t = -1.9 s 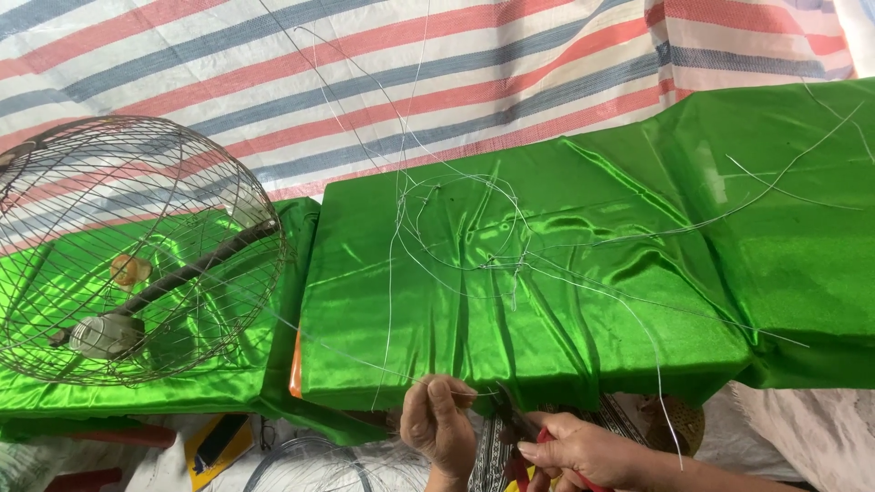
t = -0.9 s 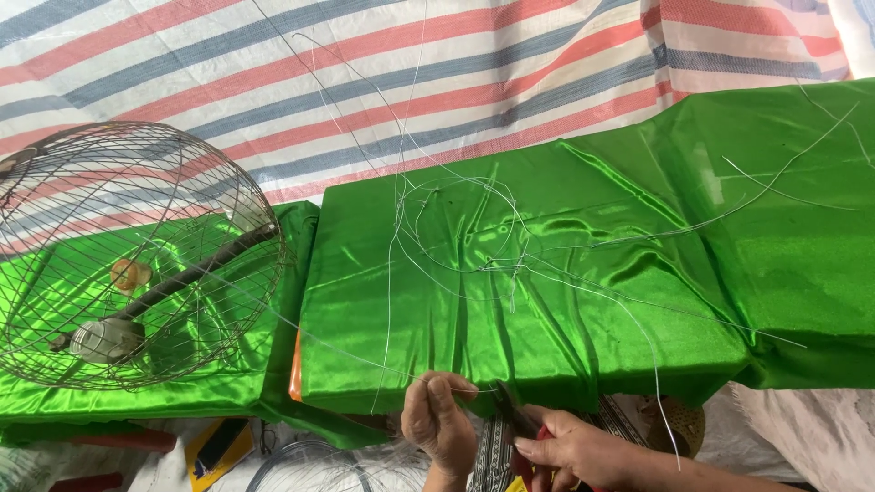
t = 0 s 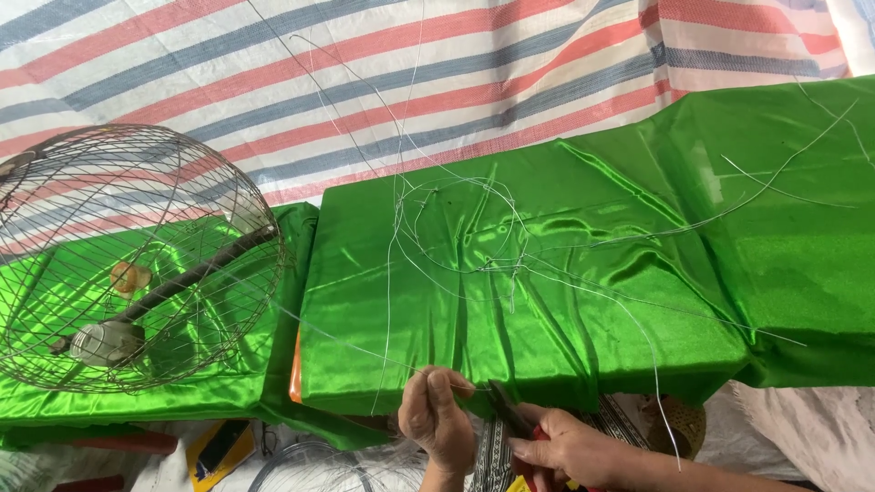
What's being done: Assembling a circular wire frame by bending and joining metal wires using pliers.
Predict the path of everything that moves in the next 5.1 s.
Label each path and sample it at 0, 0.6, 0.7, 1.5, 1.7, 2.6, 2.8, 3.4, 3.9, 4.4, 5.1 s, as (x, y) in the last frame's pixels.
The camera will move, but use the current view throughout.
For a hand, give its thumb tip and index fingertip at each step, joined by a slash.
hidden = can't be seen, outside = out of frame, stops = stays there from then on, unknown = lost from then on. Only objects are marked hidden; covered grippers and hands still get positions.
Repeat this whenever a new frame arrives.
red-handled pliers: (522, 429) (534, 384) (532, 347) (529, 330) (534, 330) (540, 337) (547, 345) stops
circular wire frame with spokes: (466, 228) (466, 228) (466, 228) (466, 228) (466, 228) (466, 228) (466, 228) (468, 226) (477, 220) (487, 223) (484, 228)
single long wire strand: (314, 328) (275, 342) (272, 340) (265, 345) (278, 351) (263, 363) (262, 374) (269, 353) (163, 461) (257, 340) (296, 404)
left hand: (436, 373)/(457, 387) (383, 369)/(402, 378) (382, 368)/(402, 375) (378, 364)/(394, 363) (396, 359)/(411, 358) (396, 335)/(407, 338) (392, 337)/(404, 339) (406, 344)/(418, 346) (336, 372)/(345, 376) (407, 312)/(411, 307) (396, 351)/(407, 352)
right hand: (508, 446)/(492, 433) (527, 403)/(529, 405) (532, 374)/(538, 367) (529, 346)/(530, 318) (528, 346)/(529, 321) (522, 357)/(528, 321) (503, 351)/(496, 345) (480, 289)/(469, 279) (505, 256)/(491, 246) (505, 261)/(492, 249) (507, 282)/(494, 274)

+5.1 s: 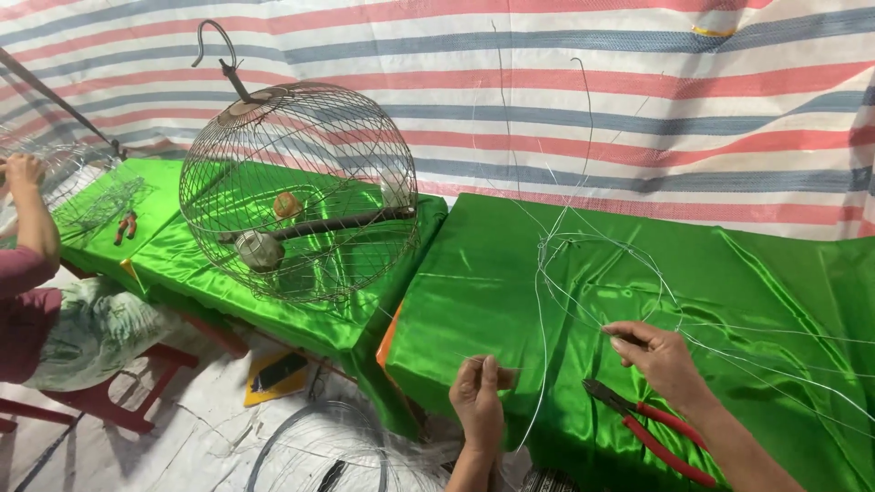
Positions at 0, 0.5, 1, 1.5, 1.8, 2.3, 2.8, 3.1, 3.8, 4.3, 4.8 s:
red-handled pliers: (643, 421) (643, 421) (643, 421) (643, 421) (643, 421) (643, 421) (643, 421) (638, 418) (642, 399) (623, 417) (624, 399)
single long wire strand: (390, 366) (411, 333) (441, 259) (426, 293) (425, 308) (420, 311) (424, 296) (425, 316) (420, 331) (419, 334) (413, 337)
left hand: (490, 361)/(499, 367) (547, 367)/(549, 370) (568, 319)/(571, 322) (570, 331)/(570, 331) (558, 325)/(563, 327) (557, 323)/(562, 328) (554, 327)/(568, 328) (553, 338)/(564, 335) (547, 335)/(561, 338) (547, 342)/(561, 345) (551, 344)/(563, 349)
right hand: (618, 345)/(605, 332) (616, 330)/(607, 320) (612, 331)/(604, 318) (614, 333)/(601, 327) (604, 341)/(599, 328) (607, 331)/(596, 323) (612, 379)/(616, 336) (617, 443)/(632, 420) (644, 405)/(648, 422) (621, 446)/(610, 417) (616, 430)/(616, 403)

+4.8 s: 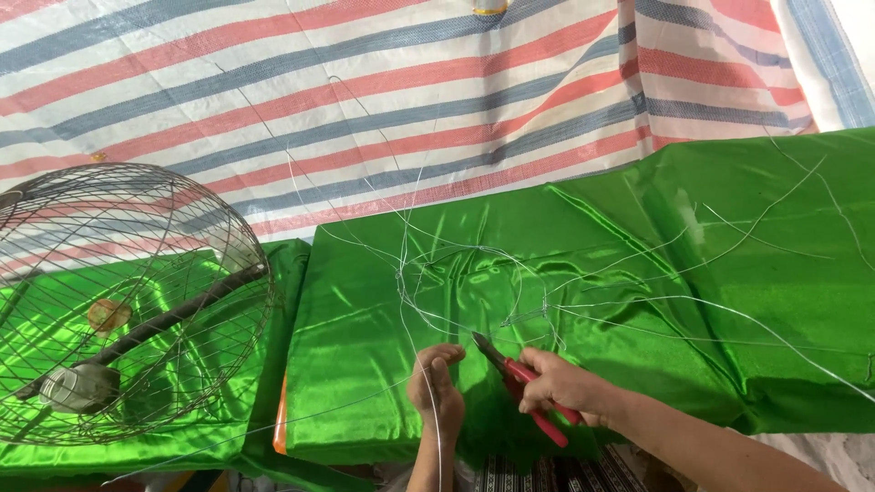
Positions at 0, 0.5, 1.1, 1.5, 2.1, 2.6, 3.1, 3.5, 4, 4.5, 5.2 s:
single long wire strand: (290, 421) (287, 420) (278, 409) (272, 379) (266, 383) (265, 378) (265, 387) (269, 366) (264, 379) (260, 386) (259, 384)
left hand: (436, 359)/(452, 357) (439, 360)/(454, 358) (445, 361)/(460, 363) (438, 359)/(455, 361) (428, 363)/(447, 362) (428, 364)/(448, 363) (428, 364)/(446, 362) (424, 363)/(444, 364) (415, 361)/(436, 364) (419, 364)/(440, 363) (412, 361)/(428, 361)
right hand: (522, 411)/(516, 383) (526, 400)/(522, 376) (521, 393)/(512, 371) (517, 394)/(516, 374) (514, 394)/(511, 376) (519, 392)/(515, 374) (516, 394)/(511, 376) (515, 394)/(514, 378) (515, 399)/(515, 381) (512, 402)/(510, 384) (516, 399)/(497, 378)

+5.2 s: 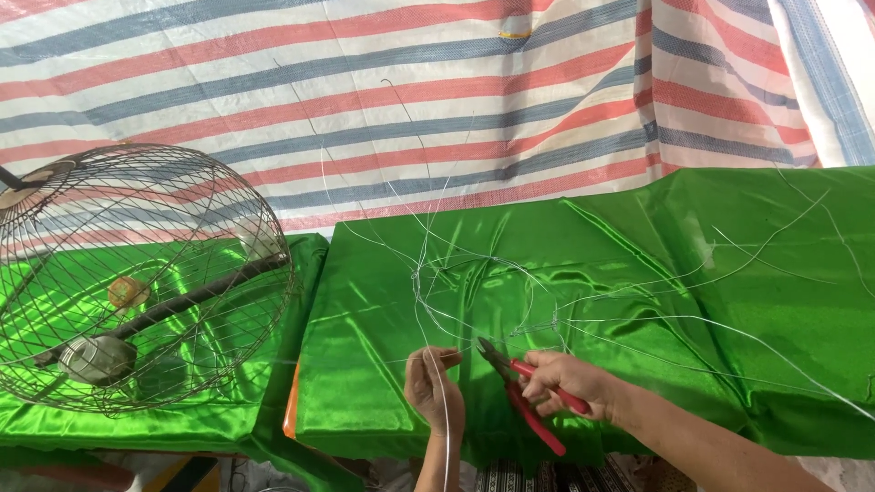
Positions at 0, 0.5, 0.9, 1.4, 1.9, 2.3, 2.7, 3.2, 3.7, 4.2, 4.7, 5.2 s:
single long wire strand: (280, 362) (284, 383) (284, 384) (283, 387) (285, 383) (286, 386) (287, 386) (286, 400) (288, 407) (283, 376) (286, 383) (290, 350)
left hand: (428, 353)/(443, 354) (433, 354)/(451, 356) (434, 357)/(452, 359) (438, 355)/(456, 359) (441, 358)/(458, 361) (445, 360)/(459, 362) (446, 361)/(461, 363) (450, 359)/(464, 365) (451, 360)/(464, 363) (445, 360)/(459, 361) (445, 361)/(459, 362) (438, 359)/(457, 361)
right hand: (527, 396)/(507, 377) (527, 395)/(511, 375) (518, 389)/(506, 373) (520, 397)/(517, 381) (521, 393)/(512, 365) (521, 394)/(518, 363) (518, 395)/(513, 364) (517, 397)/(514, 362) (511, 399)/(513, 391) (512, 399)/(514, 390) (511, 397)/(511, 387) (506, 400)/(514, 396)

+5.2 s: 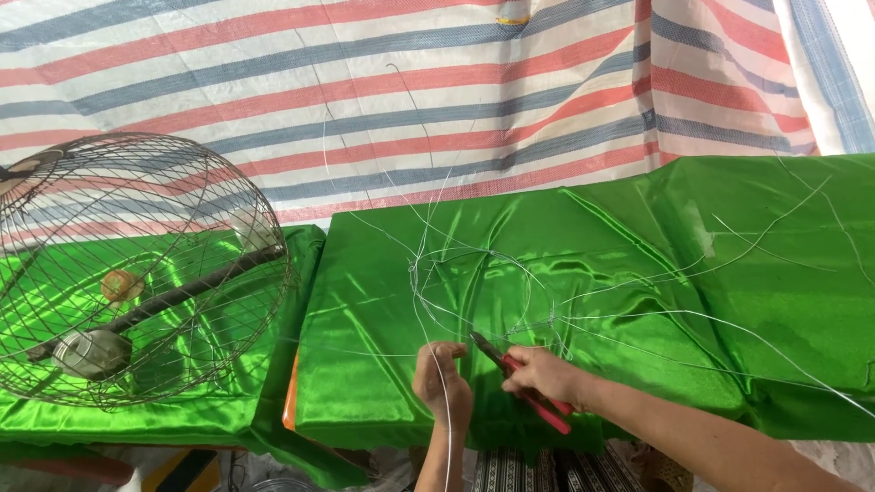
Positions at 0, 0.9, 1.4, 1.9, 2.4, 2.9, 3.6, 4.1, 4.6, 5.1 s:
red-handled pliers: (514, 372) (537, 386) (534, 380) (555, 388) stops
circular wire frame with spokes: (484, 291) (487, 298) (486, 302) (489, 300) (496, 285) (495, 287) (492, 296) (485, 296) (474, 282) (497, 253)
single long wire strand: (290, 342) (287, 393) (288, 401) (293, 346) hidden hidden hidden hidden hidden hidden
left hand: (439, 349)/(458, 351) (439, 347)/(456, 350) (449, 345)/(454, 343) (460, 349)/(435, 325) (495, 336)/(479, 304) (514, 369)/(478, 315) (463, 347)/(453, 328) (444, 329)/(435, 305) (401, 314)/(397, 281) (413, 261)/(420, 236)
right hand: (506, 390)/(515, 385) (531, 414)/(544, 407) (528, 415)/(534, 377) (519, 404)/(515, 340) (522, 377)/(522, 317) (511, 374)/(494, 366) (497, 381)/(500, 374) (486, 385)/(480, 363) (484, 350)/(474, 346) (493, 268)/(485, 284)

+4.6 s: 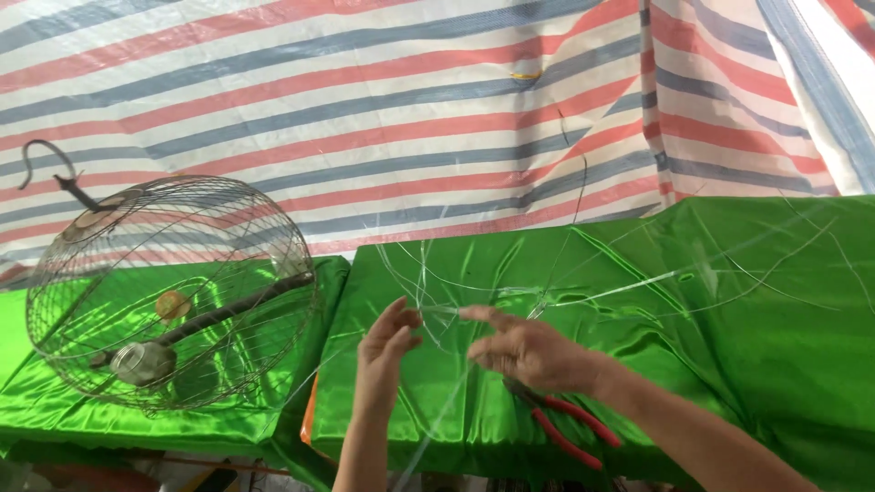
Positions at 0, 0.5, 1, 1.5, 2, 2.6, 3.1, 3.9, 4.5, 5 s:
circular wire frame with spokes: (476, 303) (497, 277) (508, 274) (495, 291) (490, 308) (491, 314) (501, 317) (511, 325) (515, 335) (508, 337)
left hand: (410, 332)/(408, 302) (424, 285)/(431, 262) (470, 243)/(481, 223) (458, 270)/(461, 279) (470, 283)/(472, 296) (460, 274)/(463, 284) (463, 272)/(464, 279) (476, 282)/(472, 290) (474, 297)/(476, 301) (462, 309)/(465, 319)
right hand: (481, 363)/(474, 361) (489, 288)/(483, 303) (495, 305)/(488, 319) (508, 284)/(496, 280) (503, 266)/(485, 262) (504, 283)/(486, 256) (526, 280)/(511, 236) (545, 280)/(528, 255) (608, 267)/(583, 255) (578, 261)/(586, 200)

